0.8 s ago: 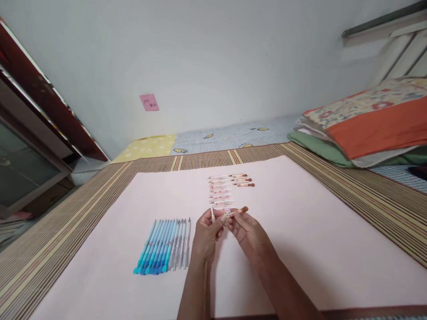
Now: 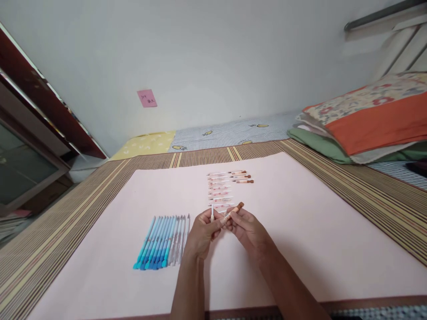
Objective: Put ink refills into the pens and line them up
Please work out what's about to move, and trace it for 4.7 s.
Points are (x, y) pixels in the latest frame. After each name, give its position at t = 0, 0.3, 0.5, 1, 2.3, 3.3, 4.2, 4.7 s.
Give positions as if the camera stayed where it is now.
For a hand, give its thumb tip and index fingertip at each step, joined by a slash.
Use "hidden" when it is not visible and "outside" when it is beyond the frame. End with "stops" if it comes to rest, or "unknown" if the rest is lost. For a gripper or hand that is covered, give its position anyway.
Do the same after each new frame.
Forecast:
cream pen with brown topper: (231, 214) (237, 212) (241, 211) (242, 208) (236, 216) (236, 209) (235, 206) (240, 205)
white ink refill: (212, 215) (221, 213) (229, 220) (235, 221) (230, 244) hidden hidden hidden
left hand: (229, 216)/(222, 222) (225, 210)/(232, 219) (232, 213)/(241, 222) (239, 217)/(243, 229) (237, 214)/(242, 216) (239, 214)/(230, 216) (241, 220)/(228, 223) (242, 221)/(237, 228)
right hand: (231, 211)/(228, 212) (238, 205)/(237, 209) (242, 203)/(240, 208) (241, 202)/(236, 205) (236, 213)/(229, 213) (234, 209)/(233, 213) (234, 207)/(232, 211) (238, 206)/(234, 209)

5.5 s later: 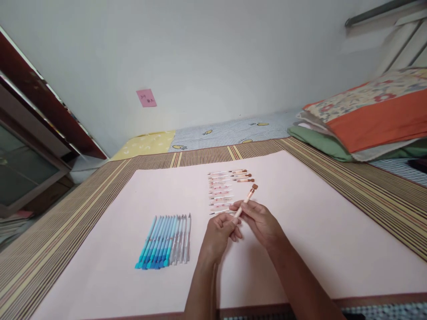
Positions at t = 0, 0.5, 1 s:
left hand: (240, 217)/(240, 226) (237, 214)/(237, 219) (236, 213)/(238, 217)

